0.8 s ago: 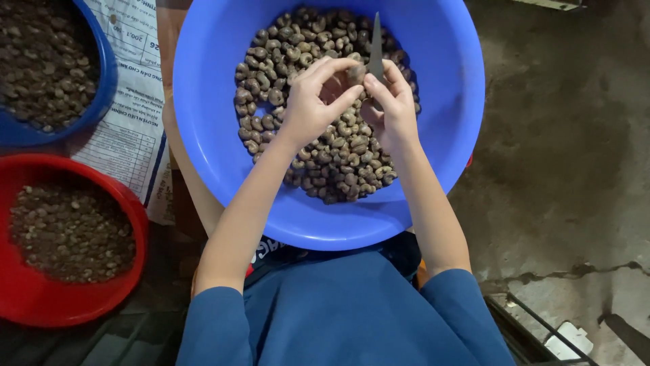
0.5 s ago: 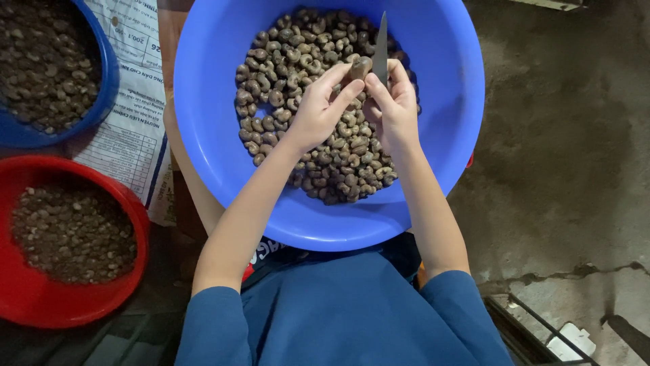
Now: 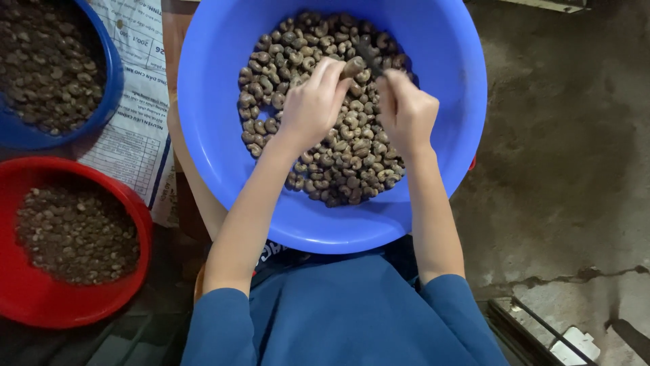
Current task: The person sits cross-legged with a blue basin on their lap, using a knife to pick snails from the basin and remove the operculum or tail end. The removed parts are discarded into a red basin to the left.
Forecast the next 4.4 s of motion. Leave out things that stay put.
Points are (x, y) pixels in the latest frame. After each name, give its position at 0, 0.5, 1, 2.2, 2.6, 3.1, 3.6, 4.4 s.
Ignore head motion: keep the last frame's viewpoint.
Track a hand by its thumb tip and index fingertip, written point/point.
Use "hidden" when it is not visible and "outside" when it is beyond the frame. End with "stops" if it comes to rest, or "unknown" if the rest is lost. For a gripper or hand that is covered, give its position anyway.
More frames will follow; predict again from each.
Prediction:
small dark-bladed knife: (371, 59) (373, 70) (386, 60) (396, 63) (541, 101) (523, 66) (365, 84) (399, 64)
grey-brown snail-like cashew nut: (353, 67) (351, 62) (364, 86) (367, 77) (506, 102) hidden hidden hidden
tan-brown snail-like cashew nut: hidden hidden hidden hidden hidden hidden (351, 64) (368, 77)
left hand: (344, 77)/(344, 63) (347, 76)/(354, 69) (364, 103)/(358, 82) (363, 92)/(362, 80) (363, 106)/(362, 101) (387, 108)/(389, 105) (343, 79)/(344, 60) (358, 93)/(356, 78)
right hand: (384, 80)/(383, 71) (381, 85)/(383, 79) (374, 86)/(376, 73) (389, 75)/(389, 65) (527, 90)/(527, 93) (510, 78)/(499, 85) (376, 92)/(376, 88) (396, 83)/(391, 80)

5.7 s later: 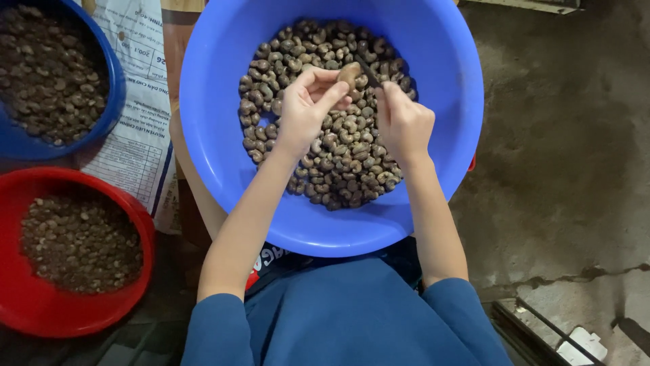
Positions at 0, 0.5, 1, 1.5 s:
small dark-bladed knife: (372, 78) (368, 84) (391, 71) (367, 83)
tan-brown snail-like cashew nut: (349, 74) (349, 71) (368, 93) (342, 74)
left hand: (343, 88)/(343, 77) (339, 82)/(341, 77) (359, 98)/(364, 70) (343, 87)/(336, 64)
right hand: (382, 89)/(387, 82) (377, 92)/(381, 85) (379, 96)/(381, 82) (376, 96)/(376, 92)

